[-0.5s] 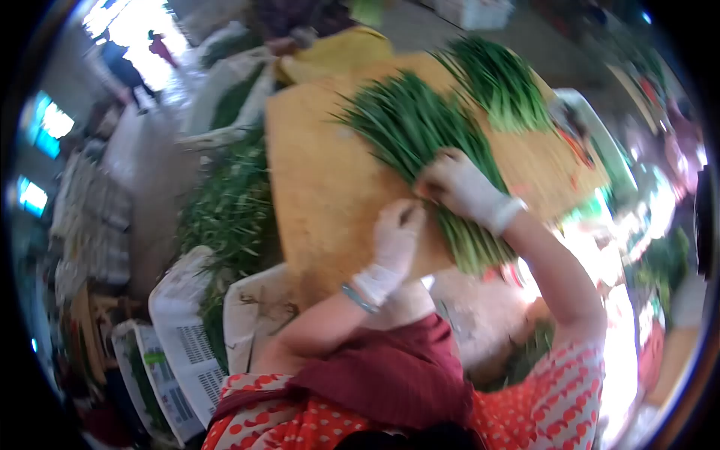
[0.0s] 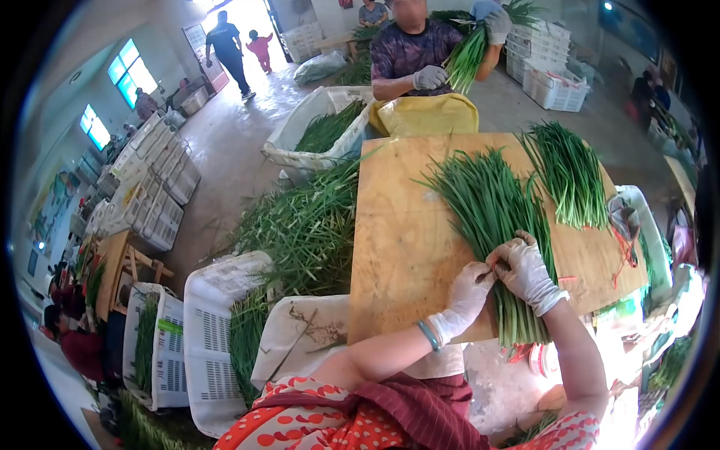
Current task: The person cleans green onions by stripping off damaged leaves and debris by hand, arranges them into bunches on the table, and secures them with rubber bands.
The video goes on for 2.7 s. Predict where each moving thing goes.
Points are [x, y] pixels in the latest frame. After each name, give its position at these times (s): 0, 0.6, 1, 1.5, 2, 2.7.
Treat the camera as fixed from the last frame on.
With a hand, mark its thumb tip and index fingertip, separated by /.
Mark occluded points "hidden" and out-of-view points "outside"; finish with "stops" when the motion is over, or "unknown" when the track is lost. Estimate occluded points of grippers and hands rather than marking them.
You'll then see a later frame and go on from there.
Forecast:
large bunch of green onions: [501, 231] [501, 231] [501, 231] [501, 231] [501, 231] [479, 249]
red tie string: [491, 271] [490, 267] [483, 268] [574, 271] [573, 271] [516, 261]
left hand: [495, 275]/[490, 271] [496, 270]/[496, 271] [490, 269]/[489, 266] [490, 269]/[490, 267] [489, 270]/[490, 270] [448, 246]/[451, 251]
right hand: [497, 267]/[496, 261] [584, 255]/[582, 247] [568, 278]/[569, 276] [562, 273]/[559, 278] [561, 273]/[558, 276] [514, 271]/[518, 272]

